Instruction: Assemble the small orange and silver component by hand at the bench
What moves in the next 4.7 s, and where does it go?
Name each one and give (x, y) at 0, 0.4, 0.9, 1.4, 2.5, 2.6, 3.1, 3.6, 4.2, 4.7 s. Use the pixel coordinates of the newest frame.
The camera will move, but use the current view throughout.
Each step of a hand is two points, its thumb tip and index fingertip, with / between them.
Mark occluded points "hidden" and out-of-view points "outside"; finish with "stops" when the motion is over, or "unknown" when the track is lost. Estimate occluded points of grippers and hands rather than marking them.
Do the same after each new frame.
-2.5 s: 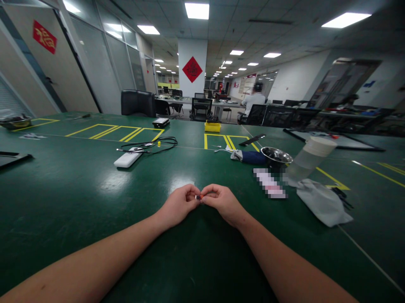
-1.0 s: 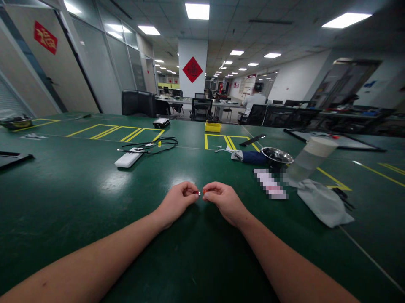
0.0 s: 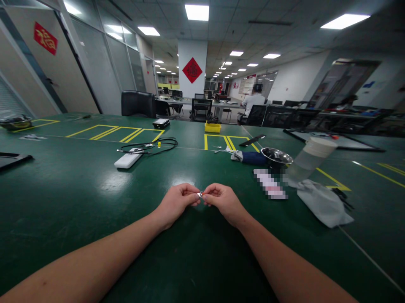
small silver metal component: (200, 195) (202, 198) (200, 198) (201, 199) (208, 209) (208, 209) (201, 216) (189, 217) (189, 217) hidden
small orange plastic piece: (203, 194) (203, 194) (201, 193) (199, 194) (141, 260) (141, 260) (141, 260) (141, 260) hidden hidden
left hand: (201, 196)/(201, 194) (201, 199)/(198, 196) (202, 205)/(203, 195) (202, 203)/(202, 195) (206, 216)/(214, 201) (208, 218)/(215, 204) (197, 216)/(208, 220) (186, 208)/(193, 212) (155, 263)/(164, 263) (195, 221)/(192, 215)
right hand: (203, 197)/(204, 195) (204, 197)/(204, 196) (205, 195)/(203, 194) (208, 191)/(205, 194) (210, 187)/(208, 190) (210, 186)/(209, 190) (209, 188)/(207, 192) (208, 190)/(206, 194) (203, 194)/(203, 198) (202, 199)/(201, 202)

